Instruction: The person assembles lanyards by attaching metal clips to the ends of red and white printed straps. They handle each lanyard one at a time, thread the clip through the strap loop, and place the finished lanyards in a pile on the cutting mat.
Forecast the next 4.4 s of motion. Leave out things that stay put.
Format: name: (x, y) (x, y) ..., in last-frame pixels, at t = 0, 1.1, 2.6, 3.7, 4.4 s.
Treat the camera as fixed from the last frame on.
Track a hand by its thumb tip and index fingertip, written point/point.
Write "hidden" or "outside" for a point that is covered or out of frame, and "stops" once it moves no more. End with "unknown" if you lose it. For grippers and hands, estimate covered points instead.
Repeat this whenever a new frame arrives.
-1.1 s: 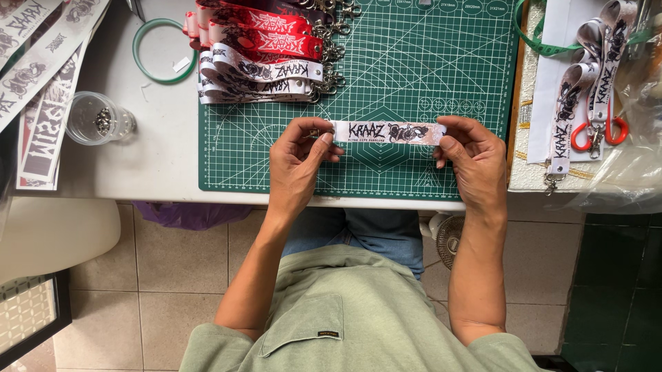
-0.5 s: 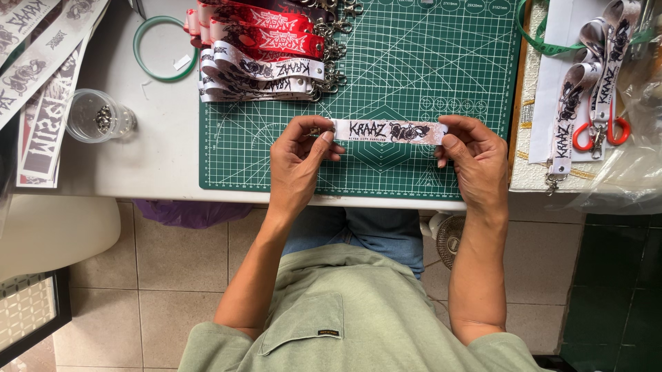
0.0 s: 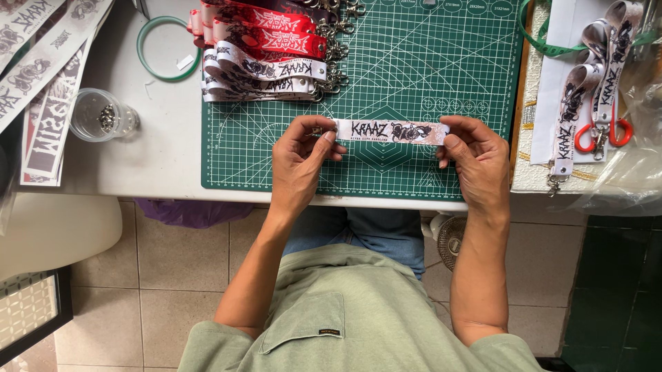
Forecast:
white KRAAZ lanyard with metal clip: (390, 131) (401, 126) (271, 59) (266, 62) (266, 62)
white KRAAZ lanyard with metal clip: (614, 64) (614, 64) (614, 64) (637, 82) (347, 168)
left hand: (331, 134)/(334, 125) (343, 131)/(349, 115) (219, 47)/(188, 24) (229, 97)/(220, 89) (363, 156)/(381, 143)
right hand: (447, 138)/(444, 121) (463, 127)/(458, 112) (324, 59)/(325, 30) (620, 109)/(628, 105) (389, 170)/(392, 152)

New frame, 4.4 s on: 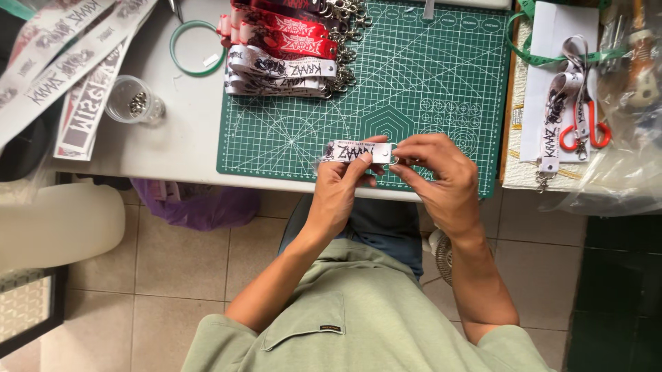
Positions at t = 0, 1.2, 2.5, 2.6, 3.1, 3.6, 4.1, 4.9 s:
white KRAAZ lanyard with metal clip: (357, 153) (342, 153) stops
left hand: (368, 156)/(385, 145) (380, 164)/(386, 157) (376, 165)/(380, 160) (377, 167)/(380, 161) (380, 170)/(384, 166) (377, 167)/(380, 161) (380, 169)/(383, 164) (382, 169)/(385, 163)
right hand: (392, 168)/(396, 150) (395, 173)/(402, 161) (392, 171)/(396, 160) (390, 170)/(394, 156) (386, 171)/(394, 167) (396, 171)/(403, 162) (385, 167)/(398, 162) (390, 167)/(398, 163)

